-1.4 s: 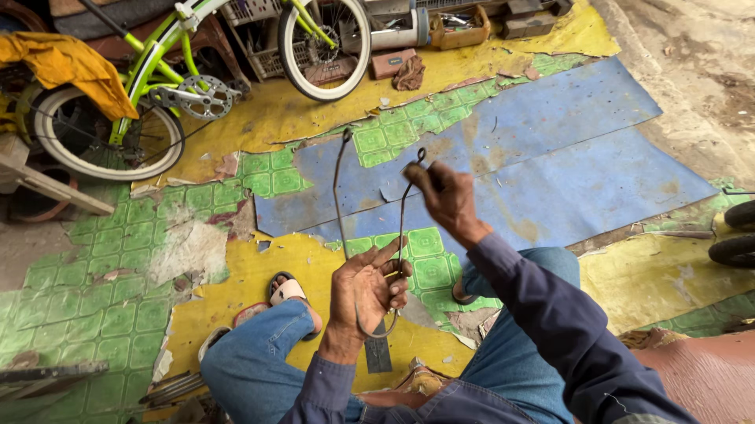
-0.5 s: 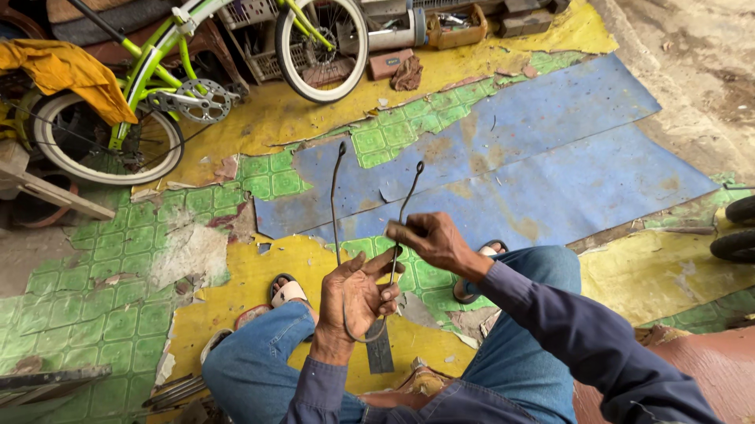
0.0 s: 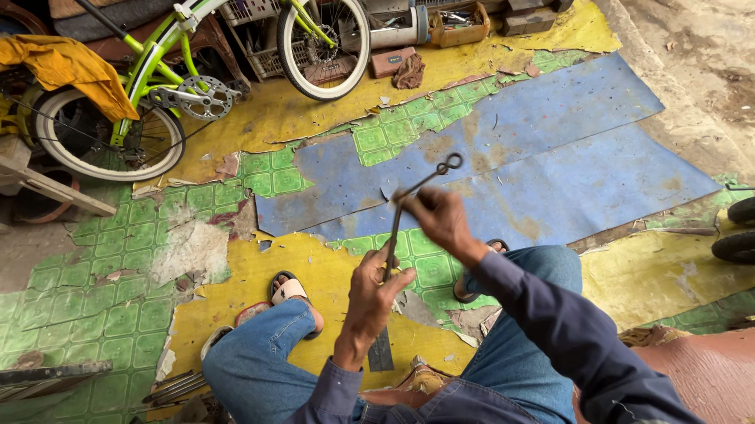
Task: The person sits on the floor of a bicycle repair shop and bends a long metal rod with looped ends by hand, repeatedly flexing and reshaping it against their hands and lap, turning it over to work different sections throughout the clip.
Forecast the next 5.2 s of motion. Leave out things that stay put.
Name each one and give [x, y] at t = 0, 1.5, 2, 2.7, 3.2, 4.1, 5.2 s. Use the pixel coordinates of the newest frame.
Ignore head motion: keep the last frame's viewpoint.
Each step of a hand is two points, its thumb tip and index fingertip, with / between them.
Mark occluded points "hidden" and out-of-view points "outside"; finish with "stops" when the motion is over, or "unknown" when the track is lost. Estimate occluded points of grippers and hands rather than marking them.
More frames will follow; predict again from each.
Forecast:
U-shaped metal rod with looped ends: [394, 233] [386, 219] [391, 225] [396, 228] [398, 229] [410, 208] [401, 224]
small piece of sandpaper: [399, 198] [415, 174] [387, 202] [416, 180] [411, 196] [382, 227] [413, 178]
left hand: [412, 270]/[403, 236] [419, 273]/[379, 229] [426, 272]/[385, 223] [411, 280]/[384, 244] [413, 283]/[389, 246] [420, 277]/[389, 242] [408, 279]/[399, 261]
right hand: [400, 203]/[399, 205] [411, 172]/[413, 200] [390, 196]/[396, 207] [420, 182]/[414, 196] [409, 201]/[407, 216] [386, 219]/[393, 230] [408, 184]/[421, 210]

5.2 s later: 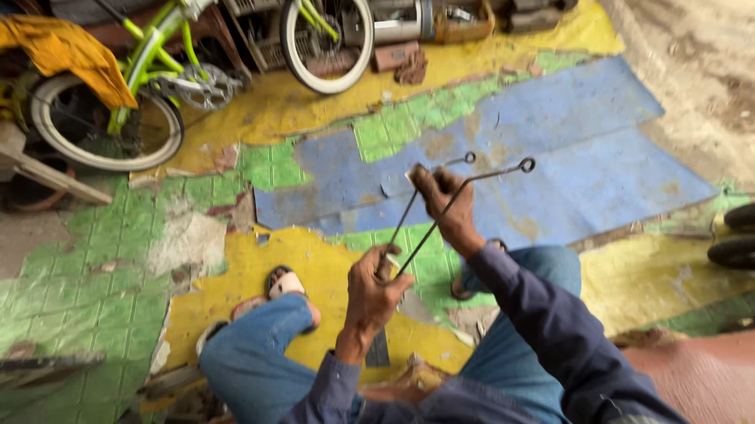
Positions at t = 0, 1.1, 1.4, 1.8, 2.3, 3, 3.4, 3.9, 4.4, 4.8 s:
U-shaped metal rod with looped ends: [402, 220] [410, 232] [406, 231] [391, 234] [391, 231] [386, 242] [395, 242] [393, 243] [389, 245] [383, 250]
small piece of sandpaper: [415, 174] [424, 176] [417, 178] [404, 190] [409, 173] [385, 224] [402, 206] [386, 220] [388, 221] [378, 226]
left hand: [408, 275]/[399, 257] [381, 242]/[383, 237] [415, 259]/[369, 230] [399, 260]/[397, 283] [400, 271]/[420, 274] [401, 277]/[417, 266] [407, 291]/[410, 268] [385, 252]/[388, 239] [385, 256]/[390, 246] [377, 255]/[382, 244]
right hand: [410, 180]/[422, 207] [432, 172]/[426, 191] [427, 173]/[420, 189] [404, 187]/[408, 206] [407, 178]/[415, 203] [390, 216]/[392, 226] [406, 205]/[409, 223] [395, 222]/[393, 232] [396, 211]/[399, 224] [383, 216]/[387, 231]

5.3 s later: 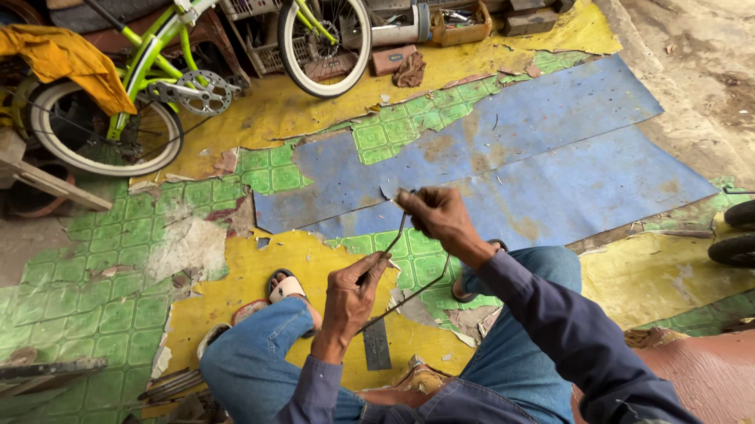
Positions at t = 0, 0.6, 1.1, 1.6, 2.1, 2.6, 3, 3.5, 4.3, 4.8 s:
U-shaped metal rod with looped ends: [389, 247] [392, 249] [382, 244] [388, 266] [385, 268] [401, 260] [399, 256] [367, 238] [390, 248] [389, 246]
small piece of sandpaper: [401, 197] [404, 197] [382, 219] [410, 241] [391, 238] [402, 226] [405, 225] [402, 220] [404, 212] [400, 230]
left hand: [382, 264]/[381, 253] [385, 264]/[385, 252] [379, 258]/[382, 248] [357, 234]/[357, 224] [358, 235]/[367, 225] [384, 275]/[406, 283] [382, 280]/[399, 289] [387, 287]/[390, 283] [370, 292]/[372, 274] [381, 290]/[372, 265]
right hand: [399, 202]/[406, 225] [401, 204]/[407, 225] [390, 207]/[396, 227] [418, 236]/[416, 245] [397, 230]/[393, 244] [409, 217]/[404, 233] [404, 229]/[405, 246] [404, 222]/[405, 237] [401, 215]/[406, 228] [399, 225]/[405, 238]

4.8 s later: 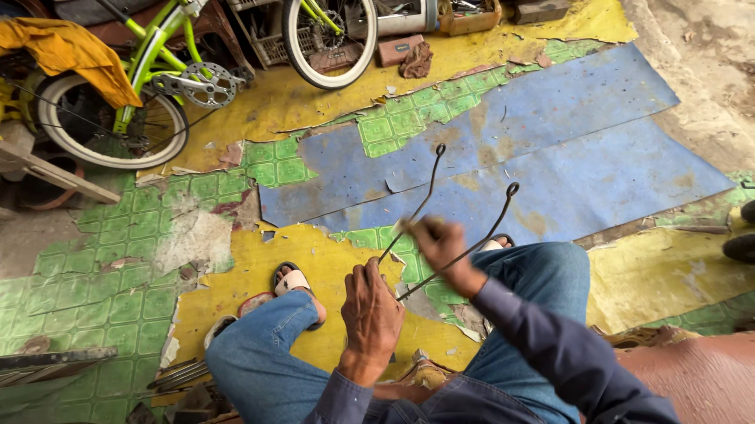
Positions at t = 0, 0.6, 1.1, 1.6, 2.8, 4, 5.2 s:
small piece of sandpaper: [405, 225] [394, 234] [414, 209] [422, 200] [405, 231] [403, 202] [414, 215]
left hand: [385, 286]/[376, 261] [393, 297]/[377, 256] [388, 290]/[376, 257] [386, 280]/[382, 260] [385, 271]/[405, 270] [405, 281]/[427, 275] [400, 274]/[406, 268]
right hand: [404, 220]/[409, 233] [395, 230]/[394, 233] [408, 203]/[413, 221] [417, 191]/[420, 209] [403, 231]/[406, 244] [403, 201]/[405, 219] [413, 209]/[419, 227]

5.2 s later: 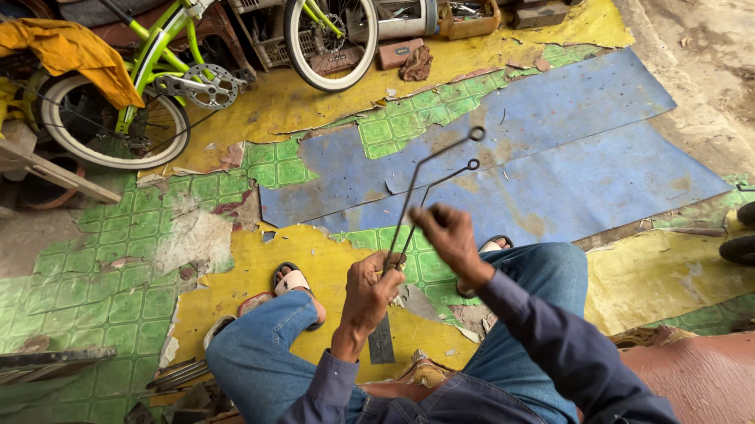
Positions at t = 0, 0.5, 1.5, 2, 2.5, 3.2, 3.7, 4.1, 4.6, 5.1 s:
U-shaped metal rod with looped ends: [398, 230] [406, 234] [404, 227] [407, 226] [420, 239] [408, 223] [401, 225] [414, 230] [421, 237] [418, 241]
small piece of sandpaper: [414, 214] [418, 195] [396, 237] [400, 232] [431, 190] [393, 243] [391, 232] [423, 182] [436, 181] [426, 196]
left hand: [400, 273]/[406, 268] [410, 277]/[399, 262] [371, 257]/[394, 255] [361, 260]/[400, 256] [386, 250]/[381, 246] [402, 281]/[407, 266] [402, 286]/[413, 264] [407, 291]/[415, 266] [405, 290]/[401, 256] [400, 286]/[388, 252]
right hand: [413, 209]/[419, 227] [413, 200]/[416, 212] [401, 231]/[404, 242] [403, 226]/[401, 238] [434, 183]/[429, 200] [397, 241]/[395, 248] [394, 229]/[403, 243] [421, 183]/[421, 200] [435, 175]/[437, 187] [427, 196]/[427, 207]

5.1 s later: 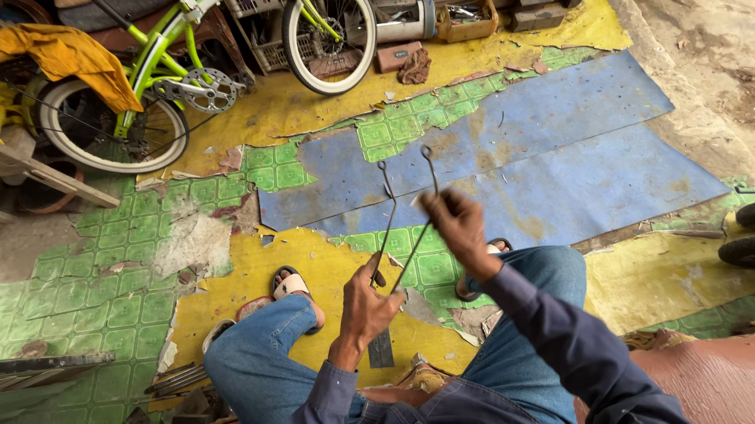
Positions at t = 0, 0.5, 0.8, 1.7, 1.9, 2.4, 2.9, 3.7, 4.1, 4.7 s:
U-shaped metal rod with looped ends: [416, 245] [428, 246] [430, 252] [409, 250] [403, 240] [406, 234] [403, 242] [404, 248] [404, 246] [410, 243]
small piece of sandpaper: [425, 200] [440, 182] [450, 190] [432, 202] [384, 277] [393, 253] [410, 212] [423, 210] [414, 222] [411, 228]
left hand: [398, 290]/[386, 256] [397, 297]/[378, 252] [401, 312]/[406, 273] [404, 313]/[427, 292] [409, 296]/[409, 296] [404, 290]/[402, 281] [385, 277]/[343, 231] [372, 281]/[351, 231] [384, 264]/[347, 224] [394, 275]/[357, 234]
right hand: [425, 200]/[425, 211] [445, 177]/[444, 186] [453, 182]/[448, 202] [430, 200]/[425, 209] [392, 266]/[401, 270] [398, 239]/[410, 252] [410, 215]/[416, 226] [416, 214]/[428, 227] [418, 216]/[423, 229] [414, 221]/[417, 229]

